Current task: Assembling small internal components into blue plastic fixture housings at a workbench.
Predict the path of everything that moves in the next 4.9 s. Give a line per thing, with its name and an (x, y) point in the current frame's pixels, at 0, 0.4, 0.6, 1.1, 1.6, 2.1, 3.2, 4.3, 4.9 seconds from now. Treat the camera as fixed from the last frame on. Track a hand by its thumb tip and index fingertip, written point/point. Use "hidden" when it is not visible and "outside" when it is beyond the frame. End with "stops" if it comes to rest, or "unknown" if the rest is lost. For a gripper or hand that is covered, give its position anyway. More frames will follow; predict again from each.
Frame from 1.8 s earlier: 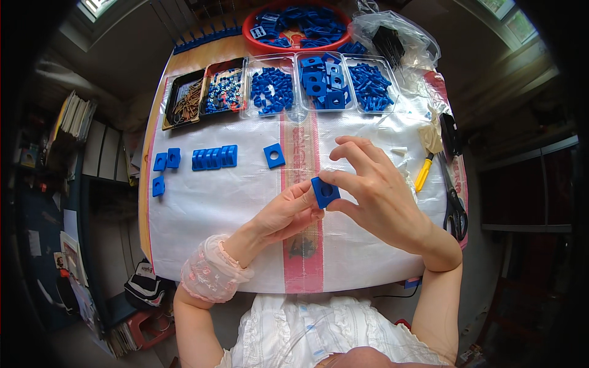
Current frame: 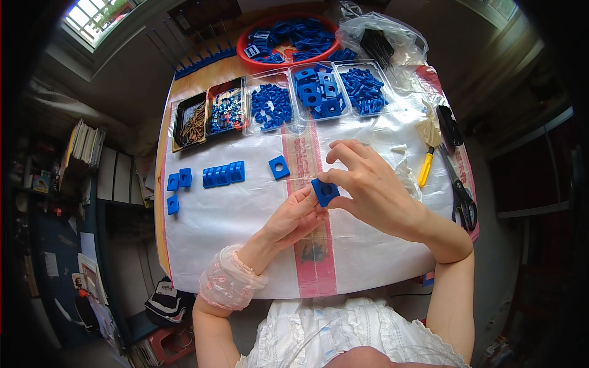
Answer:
blue square plastic housing with round hole: (325, 190) (325, 191) (325, 191) (325, 191) (325, 191) (324, 190) (322, 187) (331, 198) (334, 199)
left hand: (314, 191)/(329, 186) (314, 190)/(329, 187) (313, 190)/(329, 188) (314, 189)/(329, 188) (314, 188)/(329, 186) (314, 187)/(328, 187) (312, 185)/(323, 186) (323, 194)/(336, 190) (326, 197)/(338, 193)

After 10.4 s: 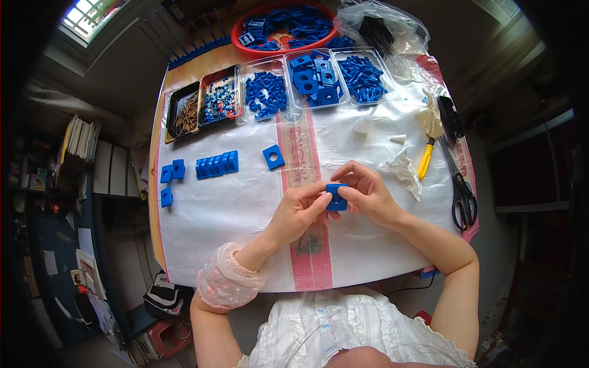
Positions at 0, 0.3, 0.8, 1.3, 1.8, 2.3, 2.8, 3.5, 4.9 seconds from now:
blue square plastic housing with round hole: (337, 197) (337, 197) (329, 190) (329, 188) (329, 189) (329, 189) (333, 193) (336, 193) (342, 202)
left hand: (330, 196)/(342, 189) (331, 196)/(342, 190) (321, 187)/(334, 183) (319, 186)/(331, 182) (320, 184)/(332, 183) (319, 185)/(332, 185) (324, 190)/(337, 184) (327, 195)/(338, 184) (334, 213)/(346, 192)
right hand: (341, 191)/(335, 180) (341, 190)/(335, 180) (351, 176)/(341, 172) (365, 173)/(352, 156) (364, 175)/(352, 155) (364, 174)/(353, 155) (356, 180)/(346, 167) (341, 192)/(338, 177) (342, 200)/(338, 187)

